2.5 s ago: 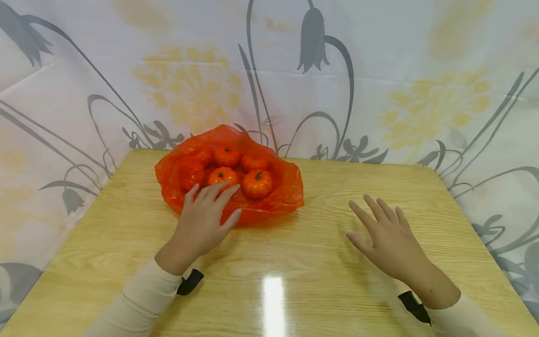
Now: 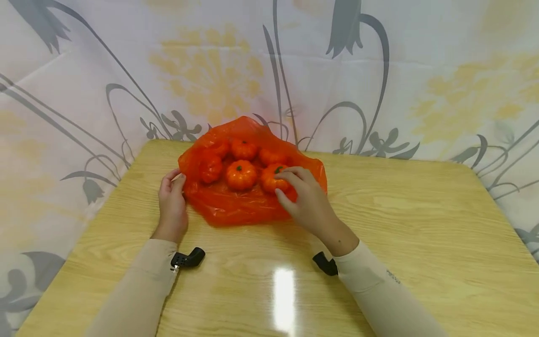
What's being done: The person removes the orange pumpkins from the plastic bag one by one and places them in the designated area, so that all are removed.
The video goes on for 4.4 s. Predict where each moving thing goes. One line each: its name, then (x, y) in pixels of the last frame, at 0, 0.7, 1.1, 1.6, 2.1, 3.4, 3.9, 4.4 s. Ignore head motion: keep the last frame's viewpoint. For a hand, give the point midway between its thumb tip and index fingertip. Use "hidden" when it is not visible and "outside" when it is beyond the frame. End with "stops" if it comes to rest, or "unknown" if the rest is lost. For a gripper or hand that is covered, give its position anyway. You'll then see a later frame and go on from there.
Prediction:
small orange pumpkin: (275, 179) (275, 179) (275, 179) (268, 184) (264, 190) (263, 197) (263, 196) (263, 203)
left hand: (185, 172) (192, 174) (193, 174) stops
right hand: (278, 185) (282, 179) (281, 184) (279, 190) (271, 193) (270, 197) (269, 196) (269, 203)

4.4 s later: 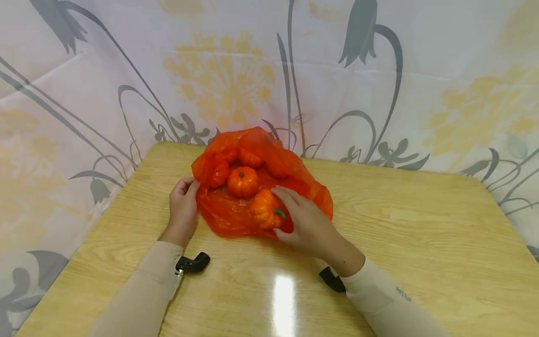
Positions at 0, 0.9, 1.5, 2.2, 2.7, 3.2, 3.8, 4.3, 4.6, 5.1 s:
small orange pumpkin: (269, 210) (316, 206) (348, 181) (356, 190) (355, 198) stops
left hand: (203, 179) (203, 180) (204, 179) (203, 180) (199, 180) (196, 182) stops
right hand: (276, 210) (324, 206) (352, 182) (359, 188) (357, 195) stops

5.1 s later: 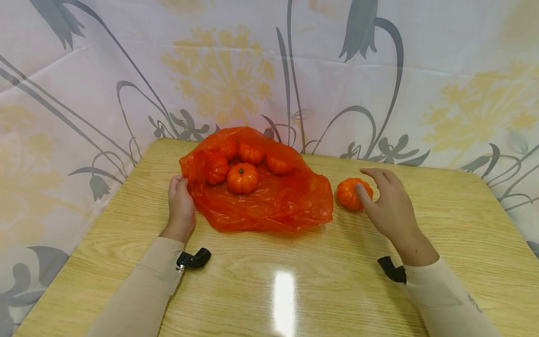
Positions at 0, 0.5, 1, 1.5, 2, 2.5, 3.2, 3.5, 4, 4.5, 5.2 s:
right hand: (360, 178) (335, 193) (310, 204) (287, 198) (267, 193) (253, 184) (246, 179) (247, 180) (249, 184) (249, 184) (245, 190)

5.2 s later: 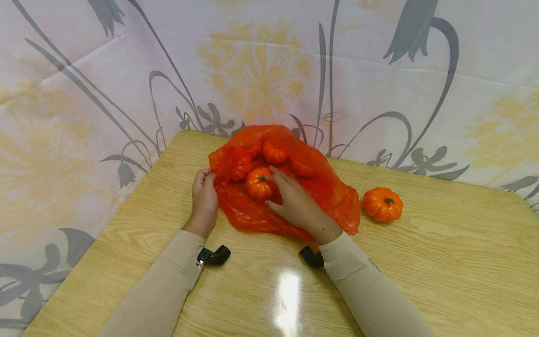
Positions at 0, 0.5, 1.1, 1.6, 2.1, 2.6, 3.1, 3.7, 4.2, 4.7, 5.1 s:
small orange pumpkin: (261, 183) (261, 188) (262, 190) (261, 190) (261, 198) (285, 216) (337, 227) (379, 229) (378, 225) (381, 216) (378, 210)
right hand: (268, 191) (269, 196) (265, 191) (265, 191) (267, 198) (291, 219) (344, 233) (384, 235) (382, 229) (385, 217) (380, 210)

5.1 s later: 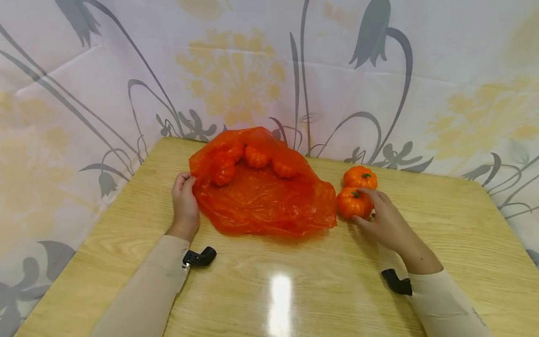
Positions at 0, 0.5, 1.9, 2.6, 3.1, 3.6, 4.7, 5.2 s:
small orange pumpkin: (221, 171) (221, 171) (221, 171) (221, 171) (221, 171) (221, 172) (225, 172) (232, 175)
right hand: (357, 203) (360, 202) (362, 194) (263, 203) (243, 174) (236, 166) (234, 168) (240, 174)

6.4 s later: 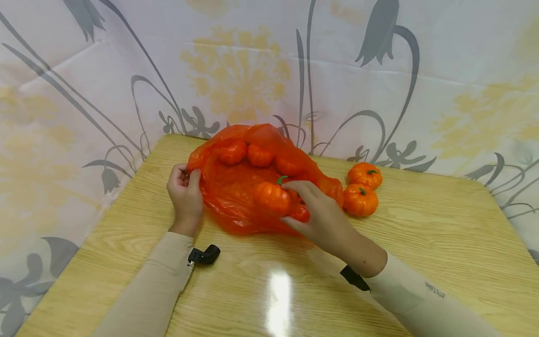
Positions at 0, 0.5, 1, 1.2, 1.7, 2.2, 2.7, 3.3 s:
small orange pumpkin: (273, 200) (294, 204) (323, 204) (335, 200) (369, 185) (392, 184) (397, 195) (396, 200)
right hand: (284, 204) (306, 210) (331, 208) (347, 206) (379, 194) (399, 191) (403, 200) (397, 205)

